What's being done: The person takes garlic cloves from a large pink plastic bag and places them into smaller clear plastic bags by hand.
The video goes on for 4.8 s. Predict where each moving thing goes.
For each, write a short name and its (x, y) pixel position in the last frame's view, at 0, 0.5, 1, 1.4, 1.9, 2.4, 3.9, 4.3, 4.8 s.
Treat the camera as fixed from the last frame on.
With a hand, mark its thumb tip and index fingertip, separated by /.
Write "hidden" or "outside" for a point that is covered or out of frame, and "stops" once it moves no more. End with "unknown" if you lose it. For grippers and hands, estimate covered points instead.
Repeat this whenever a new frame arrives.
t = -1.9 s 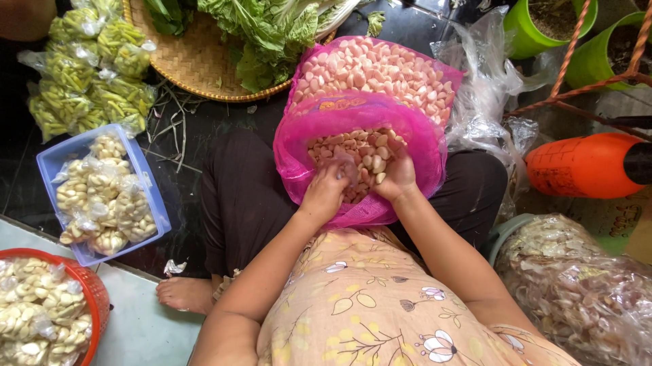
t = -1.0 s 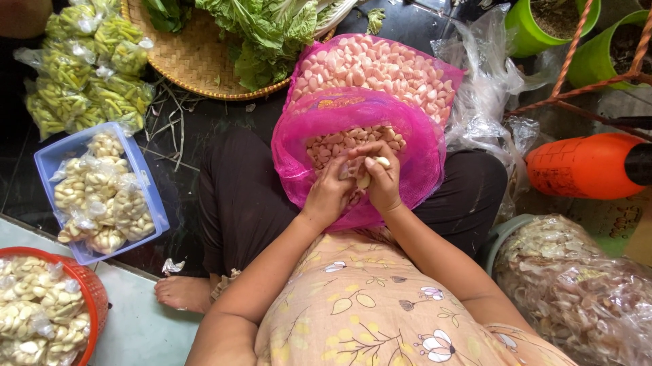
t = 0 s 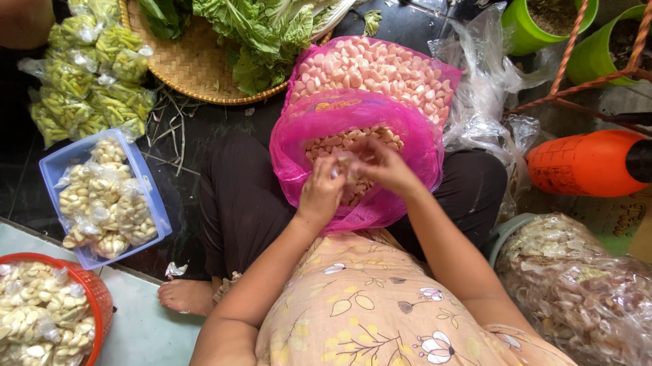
small clear plastic bag: (343, 167) (333, 162) (329, 159) (338, 162) (339, 161) (336, 164) (342, 162) (340, 159) (349, 148)
handful of garlic cloves: hidden hidden hidden hidden (375, 159) (345, 149) hidden hidden hidden
left hand: (342, 182)/(342, 181) (332, 178)/(330, 173) (331, 176)/(331, 167) (338, 179)/(337, 172) (337, 178)/(340, 167) (342, 178)/(342, 175) (347, 179)/(343, 176) (339, 176)/(340, 172) (336, 156)/(341, 154)
right hand: (349, 175)/(349, 153) (341, 168)/(342, 142) (337, 174)/(341, 146) (362, 125)/(366, 140) (379, 130)/(371, 141) (352, 134)/(342, 131) (412, 100)/(433, 71) (349, 158)/(356, 138) (366, 144)/(370, 142)

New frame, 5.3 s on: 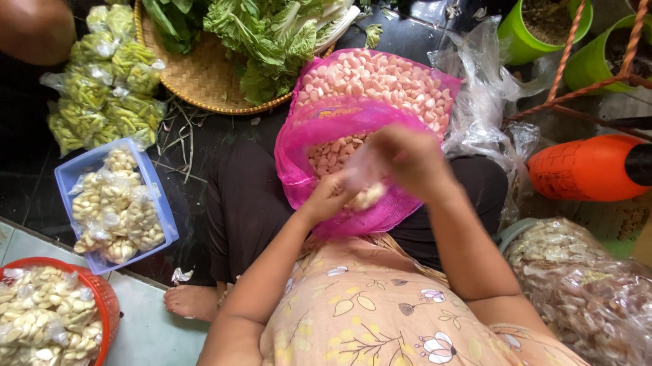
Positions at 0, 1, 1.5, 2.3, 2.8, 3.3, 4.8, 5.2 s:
small clear plastic bag: (364, 185) (360, 226) (371, 193) (365, 189) (354, 192) (353, 188) hidden hidden
small clear plastic bag: hidden hidden hidden hidden hidden hidden (344, 178) (357, 151)
left hand: (361, 189)/(363, 189) (363, 234)/(350, 234) (349, 185)/(363, 198) (357, 191)/(355, 190) (342, 191)/(354, 182) (341, 179)/(348, 169) (344, 145)/(355, 142) (338, 150)/(337, 139)
right hand: (378, 150)/(373, 142) (367, 240)/(353, 201) (347, 229)/(352, 221) (361, 177)/(363, 161) (349, 188)/(349, 176) (351, 175)/(346, 174) (383, 218)/(370, 223) (395, 182)/(386, 166)

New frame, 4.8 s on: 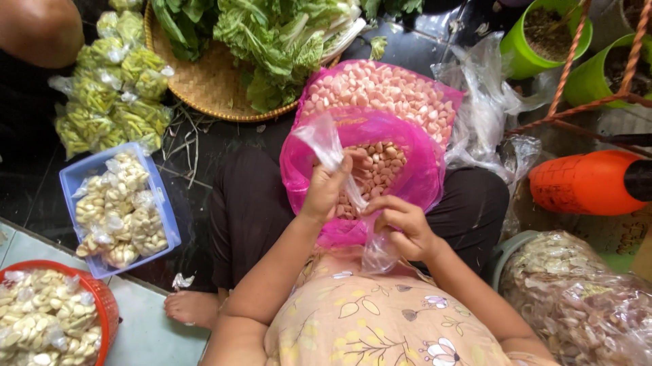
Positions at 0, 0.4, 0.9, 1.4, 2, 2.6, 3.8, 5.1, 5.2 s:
small clear plastic bag: (349, 188) (363, 162) (370, 178) (361, 193) (353, 191) (352, 181) (357, 148) (337, 175) (346, 172)
left hand: (349, 155)/(361, 153) (344, 160)/(343, 149) (367, 204)/(364, 201) (345, 197)/(349, 188) (346, 199)/(344, 193) (354, 202)/(354, 186) (348, 170)/(347, 166) (357, 205)/(353, 183) (364, 207)/(357, 186)
right hand: (388, 229)/(375, 233) (399, 193)/(391, 177) (362, 201)/(364, 194) (357, 209)/(358, 187) (357, 202)/(361, 191) (364, 183)/(367, 179) (363, 161)/(365, 146) (370, 183)/(363, 183) (371, 189)/(364, 191)

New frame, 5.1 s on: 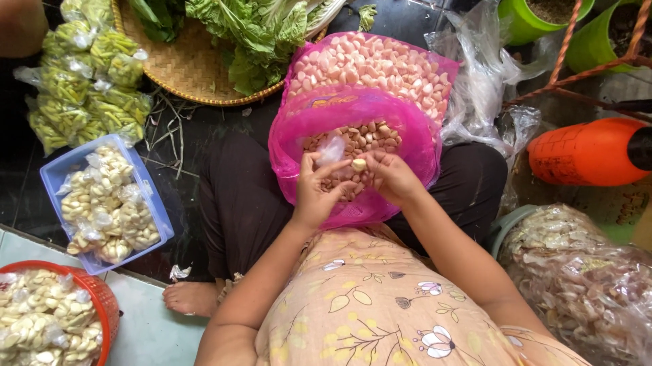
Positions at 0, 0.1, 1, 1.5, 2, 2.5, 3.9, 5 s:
small clear plastic bag: (330, 153) (339, 149) (345, 155) (348, 152) (341, 159) (324, 142) (322, 157) (337, 162)
peeled garlic clove: (359, 164) (359, 175) (359, 182) (364, 182) hidden hidden hidden hidden
left hand: (353, 183)/(347, 160) (360, 185)/(352, 163) (357, 184)/(356, 179) (364, 188)/(358, 177) (340, 180)/(340, 154) (324, 167)/(327, 158) (323, 172)/(327, 171) (345, 180)/(342, 173)
right hand: (366, 160)/(358, 160) (367, 166)/(360, 168) (368, 183)/(365, 184) (385, 172)/(378, 173) (529, 176)/(526, 154) (341, 135)/(343, 132) (359, 121)/(357, 146) (365, 121)/(361, 127)

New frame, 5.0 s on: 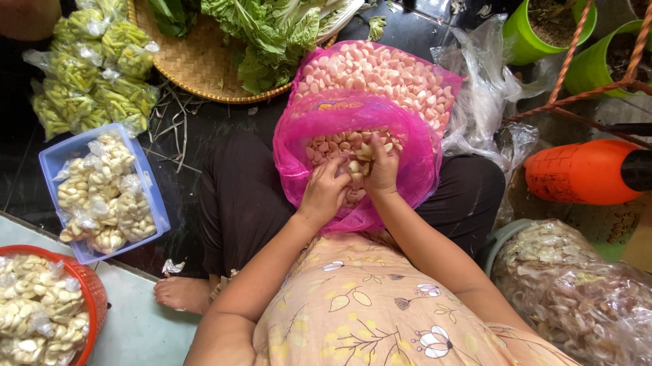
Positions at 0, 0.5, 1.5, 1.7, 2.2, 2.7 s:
handful of garlic cloves: (363, 158) (344, 158) hidden hidden hidden hidden
handful of garlic cloves: hidden hidden (377, 155) (373, 157) (353, 158) hidden
left hand: (351, 189)/(349, 182) (342, 177)/(346, 166) (338, 178)/(341, 171) (340, 183)/(345, 177) (342, 187)/(347, 185) (339, 192)/(344, 183)
right hand: (375, 132)/(370, 138) (359, 145)/(363, 146) (373, 141)/(375, 150) (375, 135)/(371, 137) (364, 141)/(340, 145) (339, 172)/(330, 145)

